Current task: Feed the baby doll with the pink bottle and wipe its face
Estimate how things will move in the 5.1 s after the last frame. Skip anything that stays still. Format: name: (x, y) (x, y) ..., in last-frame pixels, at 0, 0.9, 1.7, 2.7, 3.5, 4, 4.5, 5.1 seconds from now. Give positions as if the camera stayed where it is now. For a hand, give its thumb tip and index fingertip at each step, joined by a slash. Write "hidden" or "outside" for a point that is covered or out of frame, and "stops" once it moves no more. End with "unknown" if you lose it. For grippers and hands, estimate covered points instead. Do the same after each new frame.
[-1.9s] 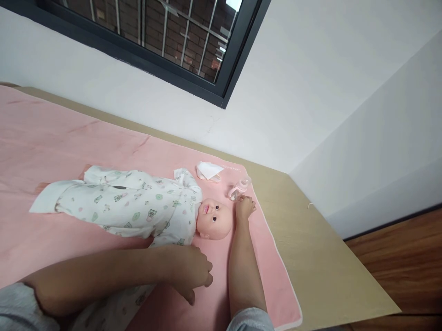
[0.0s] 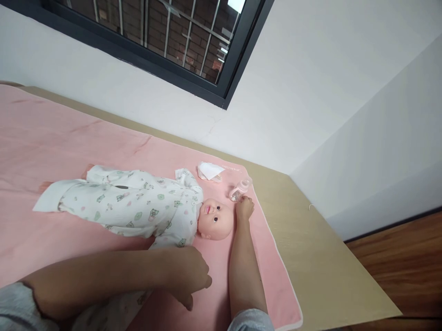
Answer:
pink baby bottle: (239, 190) (238, 190) (204, 182) (192, 186) (190, 189) (190, 176) (168, 153) (162, 154)
clear bottle cap: (248, 182) (249, 185) (229, 175) (214, 182) (213, 186) (240, 171) (239, 195) (238, 196)
left hand: (184, 307)/(197, 285) (188, 294)/(207, 280) (207, 194)/(207, 156) (192, 194)/(206, 181) (183, 196)/(206, 184) (181, 187)/(198, 171) (178, 164)/(175, 145) (169, 159)/(163, 146)
right hand: (243, 202)/(241, 197) (241, 183)/(254, 179) (211, 189)/(225, 164) (202, 191)/(209, 169) (202, 195)/(210, 172) (232, 174)/(243, 159) (238, 195)/(245, 188) (241, 190)/(246, 189)

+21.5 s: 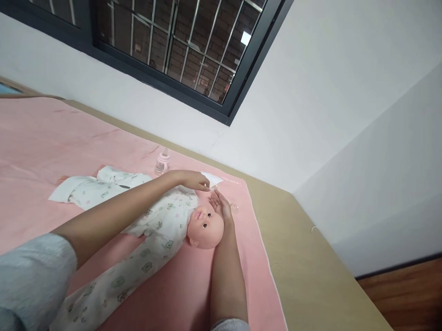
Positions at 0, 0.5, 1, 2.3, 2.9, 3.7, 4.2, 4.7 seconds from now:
white wipe: (213, 179) (213, 179) (212, 191) (189, 185) (198, 201) (194, 207) (195, 214) (195, 213)
left hand: (209, 190)/(206, 192) (193, 185)/(196, 183) (191, 186)/(196, 181) (198, 182)/(198, 184) (190, 197)/(196, 206) (183, 200)/(188, 208) (184, 205)/(187, 214) (186, 205)/(192, 215)
right hand: (218, 195)/(216, 190) (211, 193)/(210, 187) (218, 184)/(218, 185) (205, 181)/(213, 163) (211, 192)/(211, 190) stops

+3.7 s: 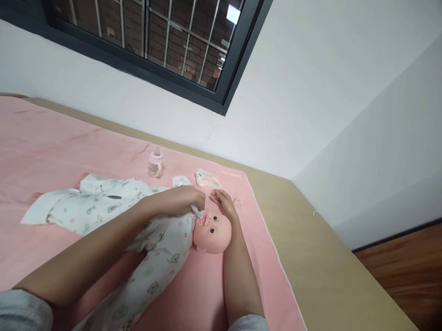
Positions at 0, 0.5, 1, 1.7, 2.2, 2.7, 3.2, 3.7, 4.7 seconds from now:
white wipe: (198, 212) (200, 221) (200, 220) (201, 218) (202, 227) (199, 209) (197, 214) (197, 223) (201, 217)
left hand: (184, 206)/(191, 214) (186, 211)/(191, 222) (189, 211)/(196, 222) (193, 209)/(199, 221) (186, 216)/(189, 227) (180, 204)/(187, 207) (177, 207)/(186, 210) (187, 217)/(185, 223) (189, 211)/(199, 222)

